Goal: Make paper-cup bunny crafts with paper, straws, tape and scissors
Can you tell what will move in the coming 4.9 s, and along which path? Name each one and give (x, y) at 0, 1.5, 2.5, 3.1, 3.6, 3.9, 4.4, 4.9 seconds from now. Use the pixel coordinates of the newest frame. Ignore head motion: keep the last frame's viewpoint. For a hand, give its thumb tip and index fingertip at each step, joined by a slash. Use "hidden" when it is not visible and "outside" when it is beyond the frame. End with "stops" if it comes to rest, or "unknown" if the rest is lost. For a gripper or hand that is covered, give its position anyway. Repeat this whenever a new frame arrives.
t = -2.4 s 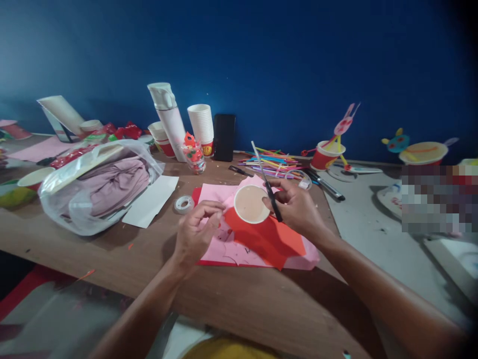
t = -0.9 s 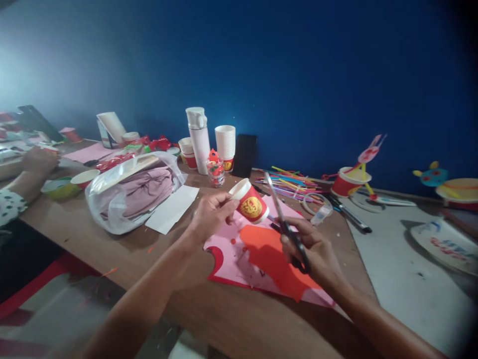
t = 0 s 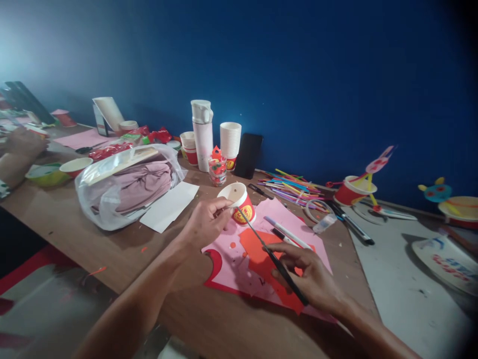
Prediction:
red paper cup with punched holes: (238, 202) (227, 201) (227, 198) (237, 192) (237, 187) (241, 191) (240, 189) (243, 193)
black-handled scissors: (275, 260) (267, 259) (276, 261) (278, 252) (285, 258) (278, 255) (291, 261) (282, 255)
left hand: (233, 210)/(236, 217) (227, 213)/(226, 224) (229, 215)/(235, 219) (237, 209)/(243, 215) (237, 206)/(243, 211) (241, 208)/(247, 211) stops
right hand: (271, 269)/(263, 249) (262, 269)/(256, 253) (271, 272)/(258, 260) (290, 266)/(275, 245) (284, 274)/(264, 253) (294, 268)/(275, 245) (291, 267)/(271, 263) (294, 266)/(279, 247)

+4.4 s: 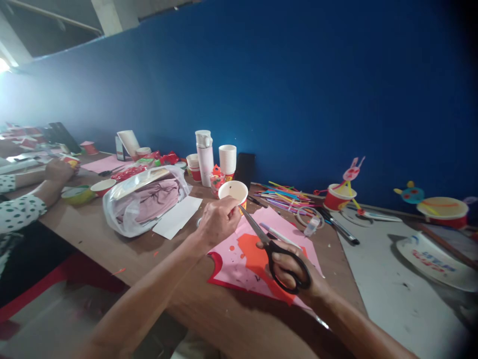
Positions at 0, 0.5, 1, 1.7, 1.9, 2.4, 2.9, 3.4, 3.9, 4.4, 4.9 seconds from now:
red paper cup with punched holes: (233, 195) (236, 199) (236, 197) (238, 199) (237, 198) (246, 196) (248, 201) (248, 194) (248, 193) (248, 199) (250, 200)
black-handled scissors: (272, 248) (269, 249) (270, 249) (273, 258) (270, 243) (275, 240) (274, 235) (278, 237) stops
left hand: (235, 208)/(239, 214) (236, 211)/(241, 216) (237, 208)/(241, 213) (239, 209)/(244, 211) (239, 208)/(244, 209) (246, 204)/(252, 195) (245, 206)/(253, 202) (246, 207)/(255, 200) (245, 206)/(255, 199) (249, 206)/(254, 198) (249, 205)/(252, 196)
right hand: (270, 251)/(258, 252) (279, 256)/(267, 243) (272, 250)/(255, 245) (270, 256)/(261, 245) (268, 250)/(257, 243) (274, 243)/(260, 237) (285, 242)/(276, 229) (283, 239)/(263, 237) (273, 247)/(260, 238) (280, 245)/(271, 232) (274, 244)/(264, 234)

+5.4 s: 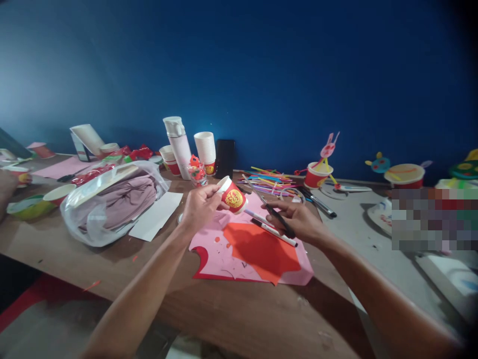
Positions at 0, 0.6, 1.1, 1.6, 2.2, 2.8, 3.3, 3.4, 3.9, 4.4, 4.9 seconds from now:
red paper cup with punched holes: (231, 195) (222, 198) (226, 213) (223, 215) (230, 227) (225, 221) (206, 192) (206, 193) (212, 192) (211, 193) (215, 194)
black-handled scissors: (270, 209) (257, 230) (254, 241) (251, 235) stops
white pen with lavender cap: (263, 220) (263, 220) (263, 220) (263, 220) (263, 220) (263, 221) (279, 226) (283, 228) (284, 229) (282, 225) (282, 225)
white marker with black cap: (274, 232) (274, 232) (274, 232) (274, 232) (273, 232) (270, 229) (289, 239) (293, 241) (293, 240) (292, 238) (291, 236)
left hand: (224, 193)/(228, 190) (215, 199)/(215, 201) (219, 222)/(222, 224) (217, 224)/(223, 225) (223, 240)/(230, 243) (208, 229)/(221, 231) (210, 202)/(214, 201) (214, 202)/(214, 200) (217, 194)/(214, 192) (214, 202)/(206, 172) (218, 201)/(212, 177)
right hand: (265, 218)/(262, 207) (268, 238)/(261, 229) (265, 246)/(263, 243) (266, 223)/(264, 222) (268, 224)/(271, 222) (269, 225)/(270, 222) (283, 228)/(284, 223) (286, 230)/(288, 227) (288, 231)/(290, 228) (256, 235)/(264, 233) (258, 243)/(257, 242)

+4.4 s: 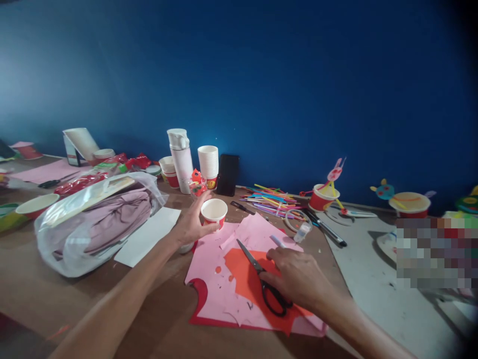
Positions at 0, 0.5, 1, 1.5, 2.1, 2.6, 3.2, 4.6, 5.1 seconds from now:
small clear glue bottle: (302, 232) (302, 232) (302, 232) (302, 232) (302, 232) (302, 232) (302, 232) (304, 232) (320, 231)
left hand: (218, 225)/(210, 191) (222, 224)/(218, 197) (225, 229)/(215, 200) (195, 215)/(206, 206) (211, 223)/(215, 221) (218, 223)/(223, 220) (217, 226)/(224, 212) (255, 262)/(266, 263) (254, 261)/(263, 262)
right hand: (265, 269)/(272, 265) (266, 277)/(264, 274) (266, 273)/(264, 273) (265, 275)/(264, 270) (263, 272)/(263, 269) (261, 270)/(259, 268) (260, 269)/(259, 265) (305, 234)/(302, 225) (321, 233)/(320, 228)

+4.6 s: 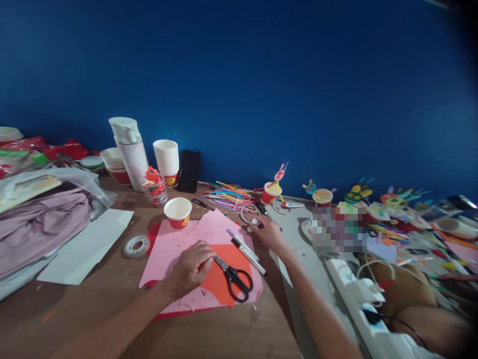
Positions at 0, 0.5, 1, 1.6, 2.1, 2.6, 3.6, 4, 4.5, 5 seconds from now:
white pen with lavender cap: (243, 244) (243, 244) (241, 242) (265, 251) (276, 245) stops
white marker with black cap: (249, 256) (249, 256) (250, 257) (273, 262) (282, 256) stops
small clear glue bottle: (253, 224) (265, 223) stops
slim black pen: (202, 204) (202, 204) (202, 204) (202, 204) (202, 204) (202, 204) (213, 199) (263, 237) (265, 249) (265, 249)
right hand: (254, 227)/(252, 219) (265, 225)/(265, 221) (241, 245)/(242, 236) (267, 251)/(262, 245) (275, 242)/(275, 238) (250, 226)/(250, 222) (217, 205)/(218, 203) (270, 248)/(270, 248) (245, 203)/(244, 206) (233, 208)/(229, 206)

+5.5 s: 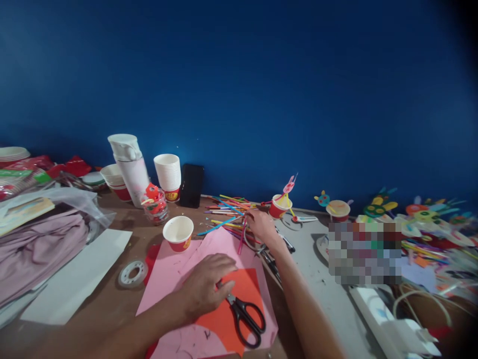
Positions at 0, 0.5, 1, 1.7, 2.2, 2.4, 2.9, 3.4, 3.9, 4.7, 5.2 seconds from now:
blue straw: (220, 225) (218, 229) (216, 238) (216, 238) (217, 224) (222, 212) (209, 258) (210, 269) (209, 270) (207, 260) (204, 254)
pink straw: (243, 237) (243, 237) (243, 237) (243, 237) (243, 237) (243, 237) (243, 237) (243, 237) (240, 235) (218, 250) (203, 244)
left hand: (232, 283)/(239, 272) (227, 300)/(233, 270) (218, 310)/(224, 281) (220, 292)/(222, 292) (216, 276)/(220, 282) (212, 261)/(215, 272) (215, 244)/(222, 262) (215, 252)/(212, 256) (213, 251)/(213, 253) (213, 243)/(211, 242) (210, 240)/(211, 230)
right hand: (249, 215)/(246, 215) (240, 223)/(239, 223) (217, 261)/(214, 260) (225, 251)/(222, 251) (233, 232)/(231, 231) (231, 230)/(230, 233) (225, 255)/(219, 253) (260, 222)/(253, 217) (241, 220)/(245, 224) (225, 259)/(217, 254) (215, 268)/(210, 258)

